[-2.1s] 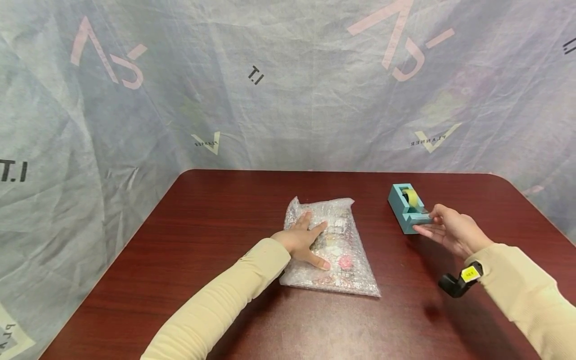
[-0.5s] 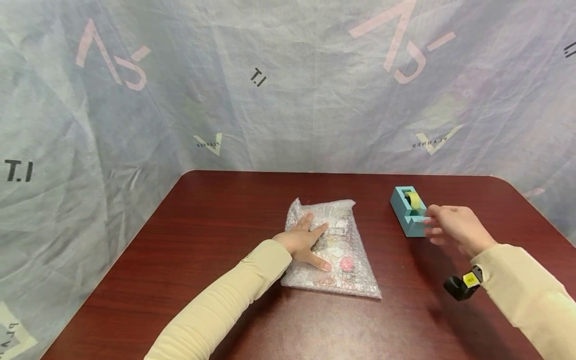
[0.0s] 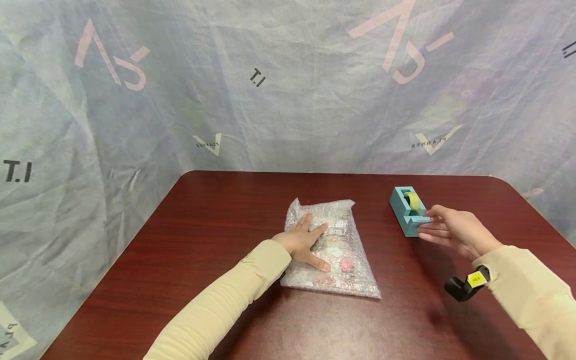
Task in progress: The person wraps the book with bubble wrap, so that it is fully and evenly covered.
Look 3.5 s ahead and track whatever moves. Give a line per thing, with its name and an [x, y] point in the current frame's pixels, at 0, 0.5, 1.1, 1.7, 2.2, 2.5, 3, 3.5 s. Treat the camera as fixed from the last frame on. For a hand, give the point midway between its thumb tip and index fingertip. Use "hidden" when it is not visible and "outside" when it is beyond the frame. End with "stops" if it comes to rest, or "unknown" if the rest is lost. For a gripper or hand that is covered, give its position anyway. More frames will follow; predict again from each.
strip of clear tape: [422, 213] [427, 214] [428, 217] [424, 222] [428, 223] [432, 219] [436, 225] [426, 227]
right hand: [428, 215] [439, 219] [438, 224] [434, 237] [439, 234] [446, 228] [456, 234] [442, 237]

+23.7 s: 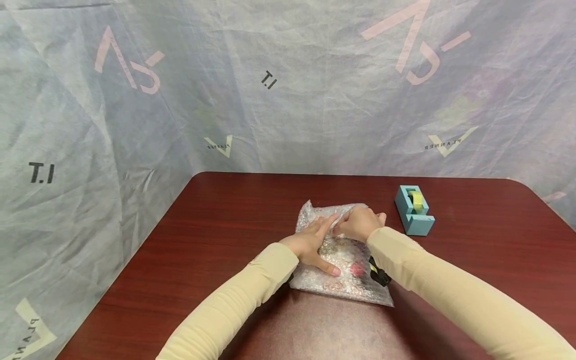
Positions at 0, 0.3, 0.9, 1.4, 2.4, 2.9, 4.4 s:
right hand: [335, 234] [339, 235] [334, 240] [335, 246] [334, 249] [334, 254] unknown

